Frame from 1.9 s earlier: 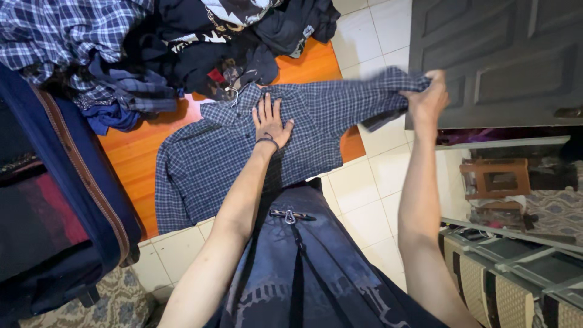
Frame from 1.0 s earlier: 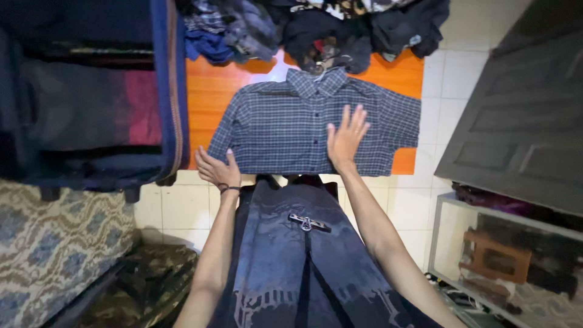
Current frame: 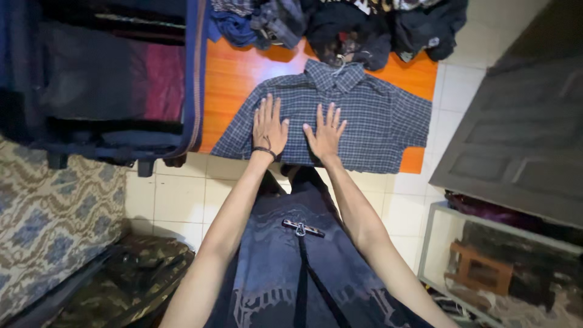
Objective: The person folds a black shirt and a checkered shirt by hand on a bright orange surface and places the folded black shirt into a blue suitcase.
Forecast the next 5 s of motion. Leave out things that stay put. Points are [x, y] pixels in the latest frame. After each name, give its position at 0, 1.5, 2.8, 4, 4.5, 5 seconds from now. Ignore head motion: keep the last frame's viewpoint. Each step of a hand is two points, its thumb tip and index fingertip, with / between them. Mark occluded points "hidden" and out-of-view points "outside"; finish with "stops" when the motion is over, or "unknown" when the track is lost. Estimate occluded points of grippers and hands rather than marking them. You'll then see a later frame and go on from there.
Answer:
left hand: [287, 122]/[277, 98] [331, 98]/[321, 73] [368, 112]/[371, 90] [383, 121]/[370, 93] [374, 120]/[371, 94] [260, 119]/[245, 103]
right hand: [305, 127]/[322, 107] [347, 106]/[365, 89] [384, 127]/[397, 112] [439, 169]/[454, 171] [409, 123]/[427, 115] [328, 111]/[337, 90]

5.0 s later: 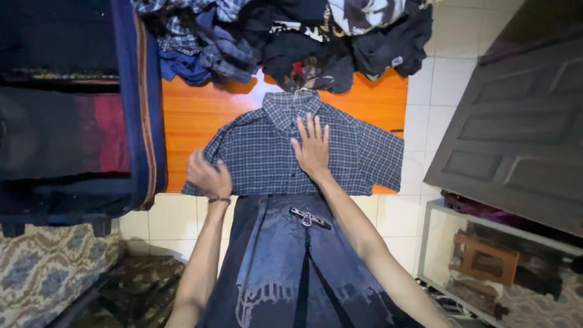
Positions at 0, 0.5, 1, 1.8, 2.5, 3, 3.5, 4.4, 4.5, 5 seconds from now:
dark checkered button-up shirt: [293, 150] [288, 153] [283, 152] [291, 149] [291, 149] [294, 144] [296, 136] [292, 145] stops
left hand: [222, 160]/[203, 147] [197, 150]/[190, 152] [178, 128]/[162, 115] [278, 127]/[264, 108] [279, 128]/[268, 109] [279, 135]/[267, 114] [280, 115]/[269, 93] [303, 153]/[301, 133] stops
right hand: [293, 141]/[300, 119] [292, 142]/[298, 120] [289, 143]/[296, 121] [291, 140]/[298, 118] [316, 131]/[330, 111] [324, 142]/[337, 122] [329, 119]/[341, 99] [352, 153]/[362, 136] [359, 154]/[370, 137] [358, 170]/[368, 153]

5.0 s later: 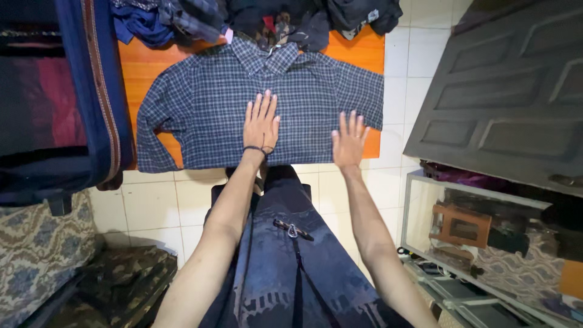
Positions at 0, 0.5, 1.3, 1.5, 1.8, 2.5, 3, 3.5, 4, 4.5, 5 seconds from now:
dark checkered button-up shirt: [262, 109] [262, 109] [260, 106] [265, 105] [264, 103] [264, 108] [257, 100] [257, 99] [262, 100] stops
left hand: [277, 117]/[274, 95] [257, 132]/[246, 112] [189, 163]/[180, 164] [184, 157]/[179, 159] [178, 153]/[174, 155] [151, 84]/[142, 85] [146, 49]/[136, 54] [154, 44]/[137, 42] [275, 67]/[266, 42] [275, 70]/[271, 41] [239, 75]/[227, 49]
right hand: [335, 129]/[345, 111] [280, 132]/[287, 110] [335, 141]/[351, 136] [345, 140]/[360, 140] [350, 139]/[355, 143] [375, 80]/[378, 85] [352, 26]/[356, 33] [340, 30]/[350, 34] [276, 67]/[279, 43] [347, 65]/[360, 48] [271, 75]/[276, 50]

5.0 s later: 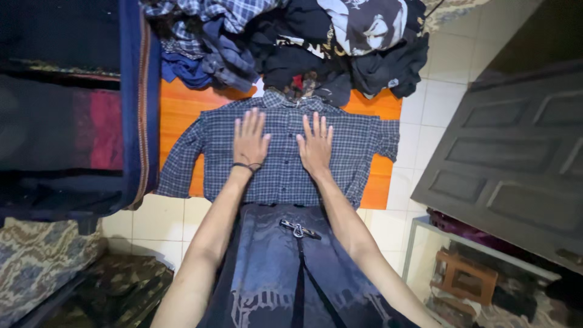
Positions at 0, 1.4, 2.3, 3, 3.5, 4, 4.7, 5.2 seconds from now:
left hand: [269, 135]/[262, 112] [253, 146]/[248, 134] [303, 170]/[305, 149] [289, 178]/[284, 158] [223, 186]/[212, 184] [257, 186]/[252, 169] [255, 174]/[243, 156] [229, 148]/[209, 131]
right hand: [298, 136]/[305, 116] [334, 156]/[343, 145] [342, 181]/[354, 165] [291, 177]/[297, 157] [285, 178]/[291, 158] stops

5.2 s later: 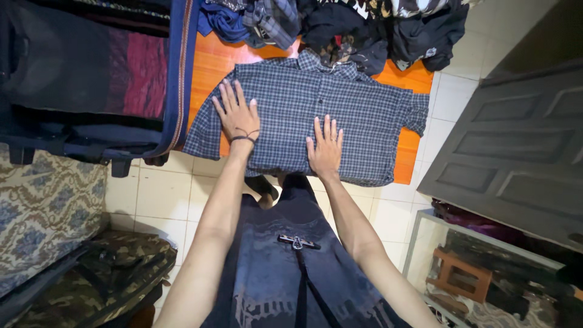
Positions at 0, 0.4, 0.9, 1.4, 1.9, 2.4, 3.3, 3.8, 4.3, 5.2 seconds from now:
dark checkered button-up shirt: [315, 120] [315, 120] [315, 120] [315, 120] [315, 120] [315, 126] [321, 142] [328, 151] [327, 139] [324, 118]
left hand: [255, 100]/[238, 80] [276, 97]/[265, 73] [327, 99]/[329, 76] [327, 100]/[329, 76] [293, 135]/[285, 113] [247, 126]/[230, 116] [222, 144]/[222, 145] [233, 180]/[226, 181] [239, 138]/[236, 133] [322, 112]/[317, 97]
right hand: [308, 139]/[317, 118] [311, 136]/[321, 116] [339, 102]/[349, 84] [384, 105]/[404, 93] [334, 138]/[347, 121] [388, 145]/[404, 143] [422, 180]/[430, 168] [442, 206]/[446, 195] [431, 173]/[435, 170] [393, 123]/[418, 117]

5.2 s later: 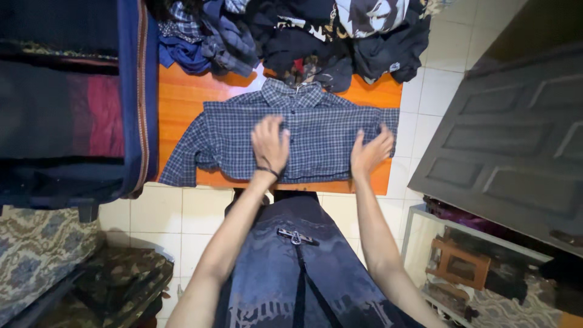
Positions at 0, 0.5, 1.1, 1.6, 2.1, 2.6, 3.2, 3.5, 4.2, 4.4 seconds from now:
left hand: [287, 132]/[281, 118] [307, 157]/[304, 132] [309, 160]/[307, 132] [316, 168]/[319, 143] [315, 169]/[318, 144] [307, 149]/[302, 122] [231, 125]/[211, 105] [307, 138]/[305, 114] stops
right hand: [362, 133]/[384, 126] [373, 159]/[380, 157] [372, 167]/[373, 174] [325, 148]/[332, 133] [352, 129]/[372, 116] [313, 137]/[324, 117] [311, 138]/[323, 117] [296, 143]/[301, 121] [360, 134]/[376, 120] [369, 131]/[390, 122]

